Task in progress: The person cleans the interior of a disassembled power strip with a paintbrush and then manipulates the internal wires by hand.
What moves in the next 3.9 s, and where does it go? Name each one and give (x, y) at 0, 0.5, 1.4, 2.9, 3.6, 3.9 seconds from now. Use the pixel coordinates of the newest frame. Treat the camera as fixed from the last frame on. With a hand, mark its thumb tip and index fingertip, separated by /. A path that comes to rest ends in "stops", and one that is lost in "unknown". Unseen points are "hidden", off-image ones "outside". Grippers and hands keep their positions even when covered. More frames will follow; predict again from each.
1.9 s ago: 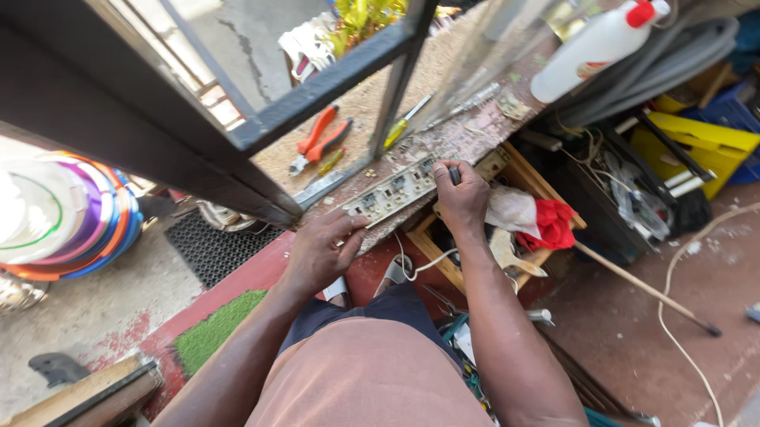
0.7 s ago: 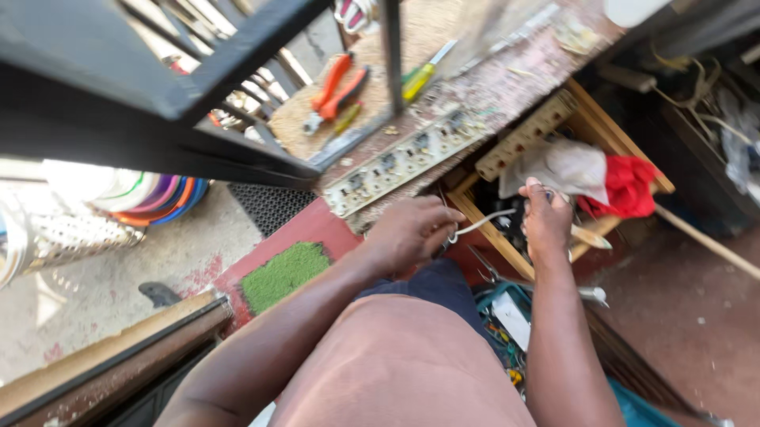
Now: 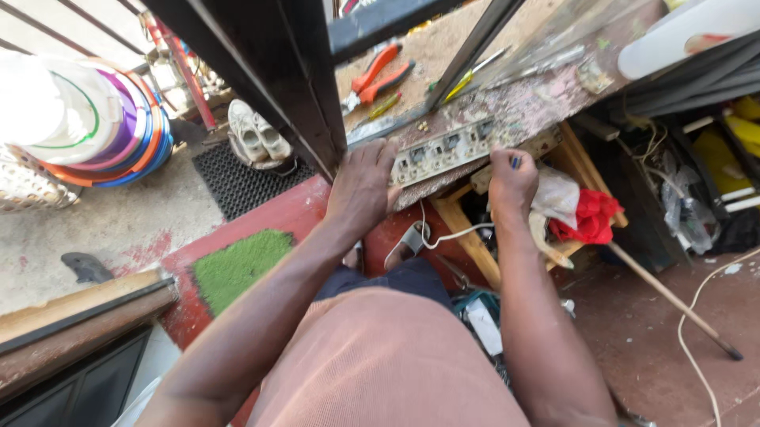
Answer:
opened cream power strip base: (427, 158) (440, 156) (435, 126) (493, 123) stops
small blue screwdriver: (515, 161) (518, 166) (517, 130) hidden (540, 318) (505, 296)
left hand: (401, 188)/(396, 138) (399, 194)/(405, 145) (395, 171)/(389, 115) (541, 211)/(562, 199) (510, 226)/(532, 217) (513, 215)/(535, 205)
right hand: (496, 147)/(500, 158) (498, 150)/(510, 146) (494, 114)/(507, 108) (567, 257)/(552, 252) (564, 301)/(546, 295) (538, 266)/(523, 264)

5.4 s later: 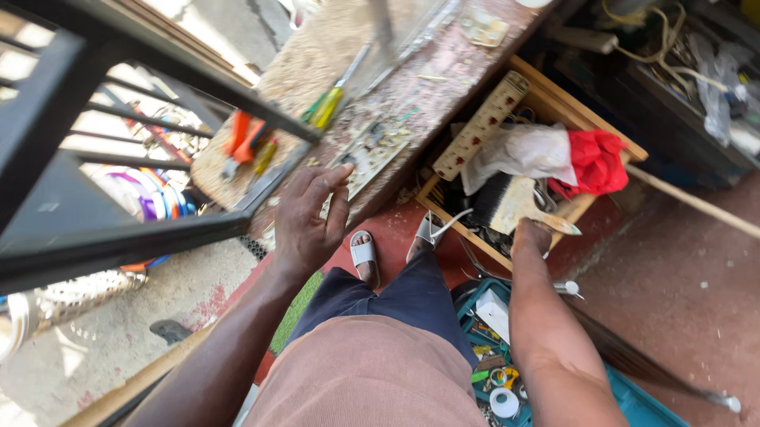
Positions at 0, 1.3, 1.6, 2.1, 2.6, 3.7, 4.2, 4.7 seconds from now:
opened cream power strip base: (362, 160) (340, 184) (343, 185) (339, 194) (346, 197) (352, 208) (332, 212) (397, 207)
wide paintbrush with wooden handle: (520, 206) (438, 167) (446, 171) (405, 199) (427, 170) (490, 196) (445, 216) (444, 248)
small blue screwdriver: hidden (433, 214) (433, 220) (432, 231) (434, 210) hidden hidden hidden
left hand: (347, 190)/(350, 169) (330, 234)/(302, 187) (333, 237)/(301, 187) (335, 235)/(297, 181) (339, 236)/(306, 184) (346, 271)/(357, 233) (331, 277)/(340, 231) (370, 276)/(392, 228)
right hand: (523, 219)/(530, 222) (392, 199)/(423, 181) (390, 211)/(421, 187) (377, 228)/(389, 194) (398, 206)/(415, 187) (490, 223)/(478, 173) (453, 212)/(446, 197) (426, 219)/(427, 209)

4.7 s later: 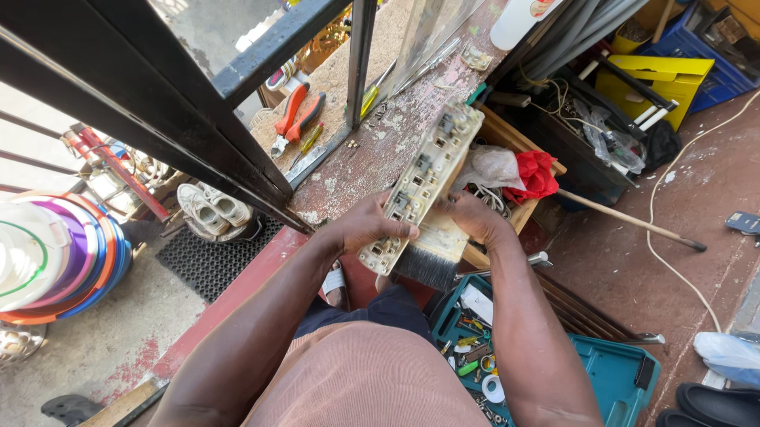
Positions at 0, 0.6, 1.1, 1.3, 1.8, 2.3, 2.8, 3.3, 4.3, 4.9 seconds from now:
opened cream power strip base: (422, 187) (368, 190) (389, 189) (397, 183) (418, 180) (417, 175) (435, 159) (429, 149) (443, 156) (441, 154)
wide paintbrush with wooden handle: (442, 231) (397, 222) (419, 225) (435, 230) (522, 166) (471, 216) (500, 154) (457, 204) (510, 173) (472, 256)
left hand: (413, 236)/(414, 209) (376, 233)/(374, 206) (395, 230)/(394, 206) (405, 227)/(403, 202) (419, 218)/(423, 196) (397, 169)/(433, 187) (411, 159)/(445, 180) (409, 153)/(450, 169) (423, 151)/(455, 174) (432, 153)/(453, 164)
right hand: (435, 202)/(423, 205) (410, 89)/(422, 88) (412, 181)/(412, 191) (425, 203)/(426, 202) (543, 167)/(554, 153) (479, 200)/(483, 190) (505, 155)/(518, 151) (458, 190)/(472, 184) (525, 173)/(538, 166) (478, 249)/(486, 239)

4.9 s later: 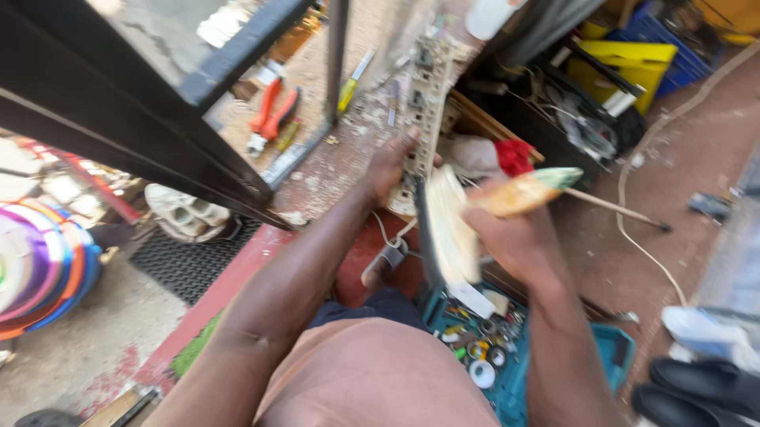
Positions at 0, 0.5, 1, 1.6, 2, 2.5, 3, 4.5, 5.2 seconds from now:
opened cream power strip base: (423, 125) (424, 130) (423, 135) (418, 140) (420, 139) (422, 157) (427, 134) (433, 106) (436, 129)
wide paintbrush with wooden handle: (463, 219) (485, 151) (493, 157) (469, 138) (485, 123) (487, 129) (489, 101) (452, 213) (478, 185)
left hand: (415, 123)/(435, 135) (416, 139)/(435, 147) (425, 141)/(432, 151) (422, 145)/(425, 155) (422, 144)/(428, 157) (421, 152)/(430, 158) (417, 139)/(434, 154) (412, 121)/(426, 125) (422, 139)/(441, 147)
right hand: (469, 212)/(476, 201) (496, 147)/(506, 142) (494, 155)/(498, 138) (478, 150)/(482, 135) (500, 104)/(504, 97) (493, 124)/(497, 116) (509, 89)/(515, 83) (461, 212)/(466, 205) (489, 171)/(494, 169)

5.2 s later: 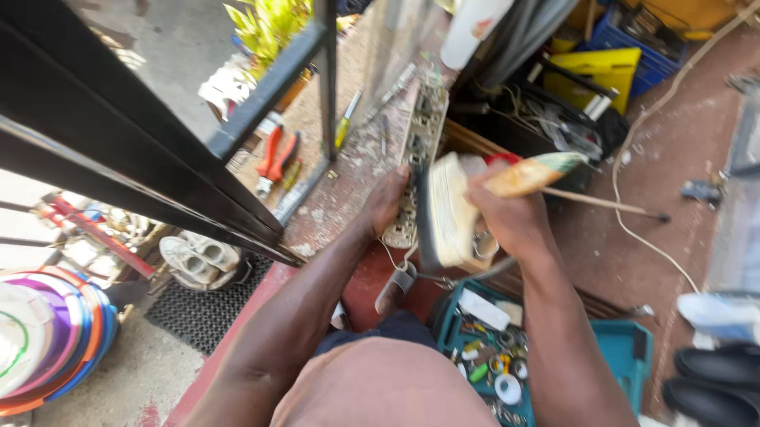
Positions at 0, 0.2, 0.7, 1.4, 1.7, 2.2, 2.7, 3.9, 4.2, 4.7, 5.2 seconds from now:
opened cream power strip base: (418, 157) (420, 169) (411, 167) (407, 149) (410, 149) (411, 164) (407, 173) (398, 183) (367, 202) (378, 198) (373, 179)
wide paintbrush with wooden handle: (461, 204) (493, 116) (449, 170) (433, 194) (430, 188) (476, 160) (449, 198) (473, 172) (481, 167) (471, 181) (476, 194)
left hand: (406, 168)/(425, 172) (410, 179)/(427, 190) (406, 172)/(428, 174) (394, 160)/(418, 166) (394, 166)/(418, 168) (390, 166)/(418, 177) (394, 170)/(418, 184) (382, 177)/(400, 189) (367, 207)/(375, 214) (378, 214)/(375, 201) (371, 200)/(372, 183)
right hand: (469, 189)/(473, 187) (497, 123)/(502, 121) (467, 155)/(471, 150) (447, 173)/(453, 173) (448, 177)/(455, 175) (491, 157)/(499, 152) (459, 204)/(471, 189) (500, 174)/(509, 166) (515, 159)/(506, 158) (511, 170)/(488, 159) (510, 182)/(499, 178)

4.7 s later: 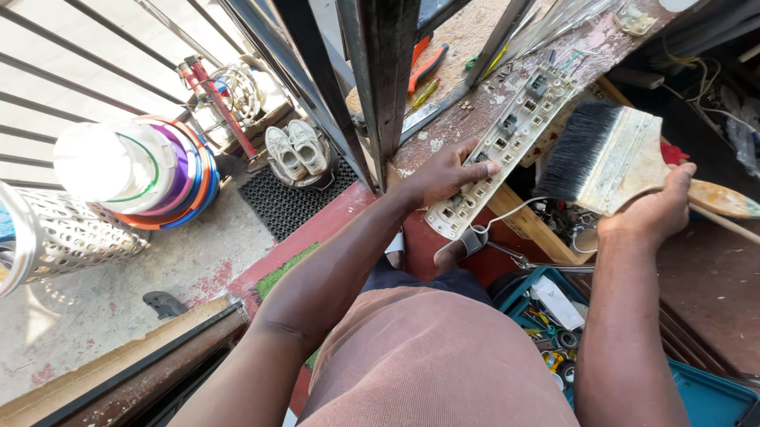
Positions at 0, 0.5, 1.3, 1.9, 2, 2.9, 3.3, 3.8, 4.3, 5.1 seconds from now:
opened cream power strip base: (501, 148) (505, 124) (515, 130) (516, 141) (508, 150) (438, 222) (432, 227) (436, 227) (463, 248) (427, 171)
wide paintbrush with wooden handle: (629, 164) (629, 182) (609, 184) (580, 170) (576, 174) (543, 199) stops
left hand: (494, 166)/(494, 150) (493, 147)/(501, 128) (514, 150)/(508, 130) (518, 153)/(512, 136) (511, 157)/(506, 141) (438, 226)/(438, 217) (432, 230)/(431, 222) (433, 230)/(436, 219) (458, 252)/(463, 240) (425, 181)/(420, 145)
right hand: (696, 167)/(665, 143) (687, 182)/(669, 173) (648, 189)/(627, 186) (592, 171)/(587, 180) (586, 175)/(586, 183) (451, 216)/(451, 217) (425, 214)/(429, 214) (425, 208)/(427, 207) (452, 225)/(452, 221) (474, 165)/(479, 153)

